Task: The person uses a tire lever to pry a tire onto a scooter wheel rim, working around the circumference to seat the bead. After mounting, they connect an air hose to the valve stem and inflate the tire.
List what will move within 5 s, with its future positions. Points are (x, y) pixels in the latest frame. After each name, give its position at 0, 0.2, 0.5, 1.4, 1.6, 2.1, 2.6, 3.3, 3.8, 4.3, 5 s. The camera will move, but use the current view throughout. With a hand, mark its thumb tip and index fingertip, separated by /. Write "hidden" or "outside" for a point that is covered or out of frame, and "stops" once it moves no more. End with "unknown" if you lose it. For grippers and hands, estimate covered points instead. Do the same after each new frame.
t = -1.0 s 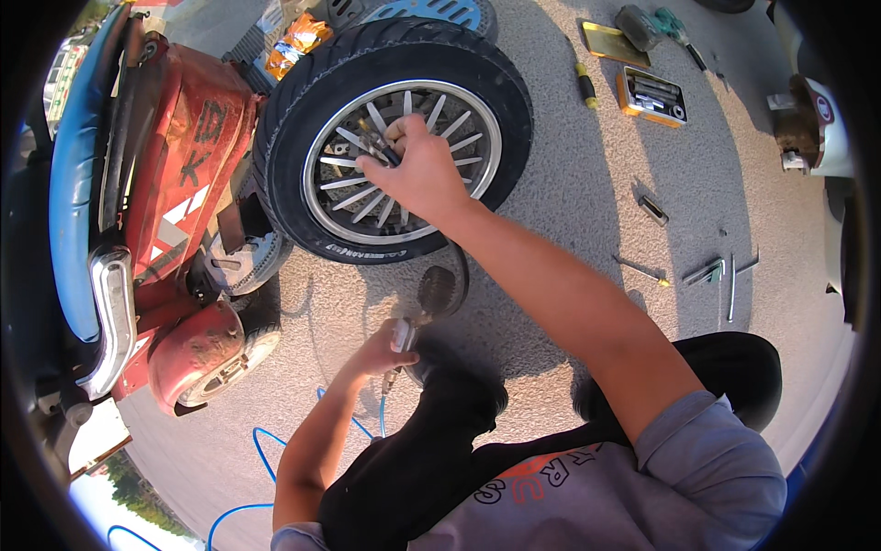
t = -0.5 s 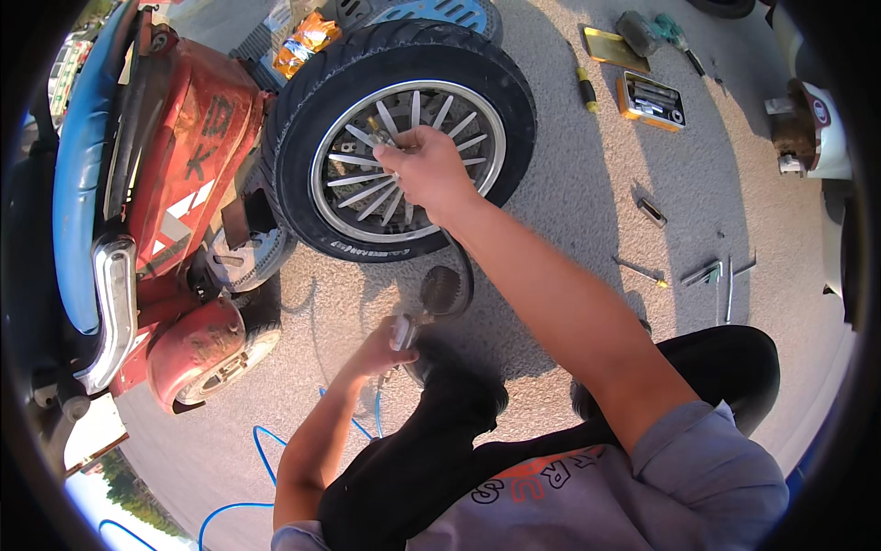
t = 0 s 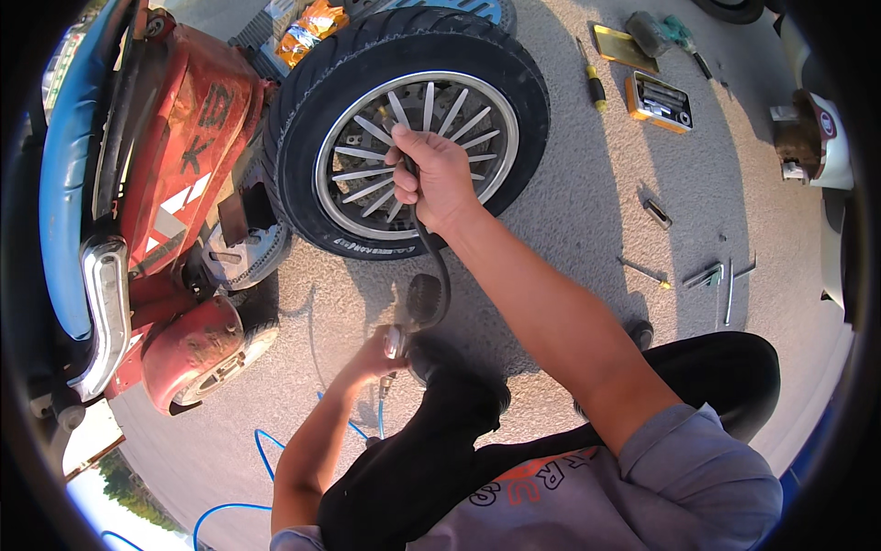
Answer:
digital tire inflator gauge with black hose: (423, 300) (419, 301) (452, 324) (418, 357) stops
left hand: (410, 366)/(397, 330) (412, 367)/(398, 329) (411, 391)/(421, 362) (378, 419)/(437, 399) (382, 422)/(438, 402) stops
right hand: (398, 127)/(400, 150) (396, 133)/(396, 148) (396, 127)/(394, 143) (391, 117)/(388, 129) stops

